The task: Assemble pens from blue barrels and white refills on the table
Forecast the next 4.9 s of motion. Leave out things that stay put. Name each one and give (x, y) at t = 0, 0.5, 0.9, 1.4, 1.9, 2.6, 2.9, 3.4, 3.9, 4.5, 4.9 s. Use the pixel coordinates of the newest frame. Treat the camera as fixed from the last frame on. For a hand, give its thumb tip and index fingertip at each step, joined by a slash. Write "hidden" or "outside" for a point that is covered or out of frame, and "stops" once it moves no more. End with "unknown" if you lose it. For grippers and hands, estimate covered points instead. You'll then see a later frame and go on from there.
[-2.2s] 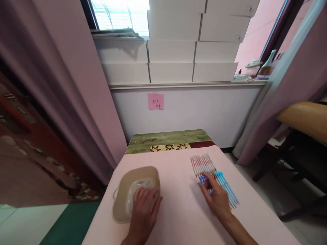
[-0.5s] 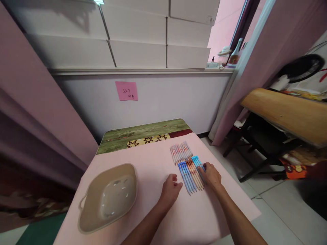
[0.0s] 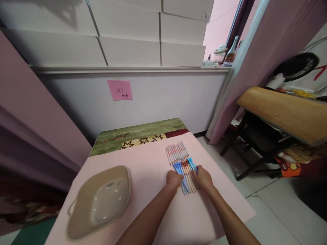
bunch of blue and brown pens: (186, 176) (185, 177) (184, 178) (182, 181) (178, 181) (84, 206) (74, 209) (88, 204) (90, 205) (104, 194) (123, 193)
left hand: (184, 177)/(181, 177) (183, 176)/(182, 176) (182, 179)/(180, 177) (181, 181)/(181, 179) (183, 180)/(182, 179) (108, 184)/(115, 179) (102, 187)/(110, 179) (109, 184)/(115, 181) (101, 188)/(96, 190) (100, 189)/(99, 186) (98, 193)/(95, 193)
right hand: (194, 171)/(196, 171) (190, 174)/(193, 176) (187, 177)/(190, 178) (184, 182)/(186, 183) (183, 187)/(180, 185) (120, 202)/(110, 186) (113, 197)/(106, 182) (121, 190)/(110, 181) (120, 191)/(117, 189) (129, 184)/(120, 179) (139, 203)/(133, 185)

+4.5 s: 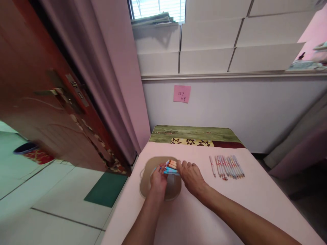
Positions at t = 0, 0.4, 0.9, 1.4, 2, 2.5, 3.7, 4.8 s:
beige plastic basket: (160, 178) (160, 178) (160, 178) (160, 178) (160, 175) (166, 188) (170, 194) (170, 194)
bunch of blue and brown pens: (174, 169) (188, 175) (252, 202) (253, 201) (223, 190) (227, 192) (235, 200) (235, 200)
light blue pen: hidden hidden hidden hidden hidden hidden (187, 181) (249, 244)
left hand: (162, 165)/(162, 162) (162, 166)/(160, 166) (232, 182)/(233, 180) (237, 186)/(239, 188) (180, 198)/(178, 188) (188, 221)/(187, 206) (182, 177)/(180, 175) (171, 178)/(169, 176)
right hand: (187, 171)/(179, 163) (195, 192)/(189, 173) (247, 212)/(247, 206) (251, 213)/(250, 208) (226, 203)/(225, 190) (232, 201)/(234, 191) (198, 183)/(193, 191) (182, 182)/(178, 188)

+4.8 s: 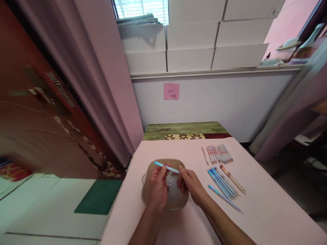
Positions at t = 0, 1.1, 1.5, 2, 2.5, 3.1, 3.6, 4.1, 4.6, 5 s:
light blue pen: (225, 198) (225, 198) (225, 198) (225, 198) (225, 198) (225, 198) (225, 192) (234, 192) (197, 183) (184, 179)
light blue pen: (170, 169) (184, 175) (187, 176) (209, 184) (201, 185) (205, 185) stops
white pen refill: hidden (175, 180) (175, 180) (175, 180) (173, 179) (172, 178) (177, 167) hidden hidden hidden
short blue pen grip section: (159, 164) (155, 174) (163, 173) hidden hidden (190, 183) stops
short blue pen grip section: hidden hidden hidden hidden hidden hidden hidden hidden (170, 164) (162, 164)
left hand: (167, 167)/(165, 166) (158, 180)/(156, 174) (167, 180)/(166, 177) (185, 183)/(185, 182) unknown
right hand: (177, 168)/(174, 176) (180, 169)/(178, 169) (183, 172)/(182, 173) (195, 174)/(198, 183) (195, 177)/(197, 175) (202, 180)/(202, 181) (227, 198)/(227, 199) (218, 186)/(215, 186) (185, 180)/(182, 189) (180, 174)/(181, 181)

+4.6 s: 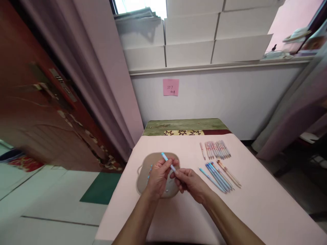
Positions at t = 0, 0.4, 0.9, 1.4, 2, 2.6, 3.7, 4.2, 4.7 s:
light blue pen: (172, 165) (165, 164) (169, 167) (172, 165) (184, 162) (202, 177) (194, 179) hidden hidden
white pen refill: hidden hidden hidden (165, 171) (165, 171) (165, 171) (166, 168) (168, 160) (187, 178)
short blue pen grip section: (165, 157) (157, 157) (145, 160) (151, 163) (148, 161) (195, 182) (192, 180) stops
left hand: (173, 160)/(173, 159) (164, 158)/(164, 157) (154, 158)/(154, 157) (154, 166)/(152, 164) (154, 165)/(152, 162) (201, 189)/(198, 181) (164, 170)/(163, 169) (162, 163)/(167, 162) (187, 174)/(192, 173)
right hand: (175, 171)/(173, 179) (172, 165)/(173, 172) (175, 169)/(173, 167) (175, 167)/(173, 164) (184, 162)/(185, 164) (200, 178)/(203, 184) (188, 183)/(196, 179) (194, 186)/(198, 181) (195, 183)/(198, 180)

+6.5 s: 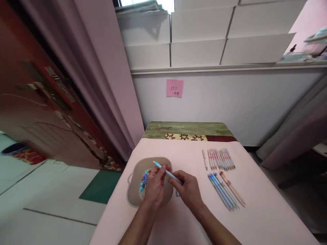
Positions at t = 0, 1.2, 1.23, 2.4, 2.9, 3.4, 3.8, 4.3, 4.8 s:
light blue pen: (169, 174) (152, 186) (151, 186) (218, 190) hidden hidden hidden hidden hidden
periwinkle blue pen: hidden hidden hidden (215, 179) (215, 184) (181, 174) (162, 176) (158, 178) (158, 182)
short blue pen grip section: (157, 165) (143, 172) (144, 172) (192, 193) (197, 199) (193, 206) stops
short periwinkle pen grip section: hidden hidden hidden hidden hidden (172, 165) (153, 167) (146, 170) (137, 174)
left hand: (166, 166)/(165, 165) (146, 175)/(144, 174) (146, 176)/(144, 174) (191, 197)/(189, 189) (195, 203)/(195, 199) (182, 173)/(182, 170) (162, 172)/(163, 171) (154, 174)/(155, 172) (147, 174)/(150, 174)
right hand: (170, 178)/(170, 179) (168, 180)/(166, 178) (168, 180)/(166, 177) (213, 189)/(212, 189) (220, 191)/(222, 191) (190, 178)/(184, 190) (166, 186)/(168, 186) (160, 181)/(162, 184) (161, 186)/(162, 185)

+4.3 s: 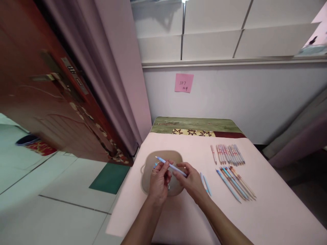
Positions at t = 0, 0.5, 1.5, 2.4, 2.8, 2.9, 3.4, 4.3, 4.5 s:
periwinkle blue pen: (173, 167) (172, 170) (213, 175) hidden hidden hidden hidden hidden hidden
pale blue pen with darker tip: (228, 186) (228, 186) hidden (221, 170) (189, 170) (184, 167) (174, 165) (183, 168) (180, 169)
short periwinkle pen grip section: (160, 159) (152, 163) (195, 184) hidden hidden hidden hidden hidden hidden
short periwinkle pen grip section: hidden hidden hidden hidden (181, 158) (176, 158) (163, 159) (156, 164) (159, 163)
left hand: (170, 162)/(169, 162) (162, 163)/(164, 164) (195, 192)/(192, 178) (211, 184)/(209, 178) (190, 163)/(189, 162) (186, 162)/(184, 162) (171, 160)/(171, 160) (159, 167)/(158, 163) (163, 169)/(160, 159)
right hand: (176, 170)/(176, 173) (176, 174)/(176, 173) (214, 176)/(215, 176) (225, 177)/(226, 181) (195, 169)/(190, 180) (190, 171)/(187, 178) (179, 170)/(181, 171) (184, 172)/(182, 169) (182, 174)/(180, 171)

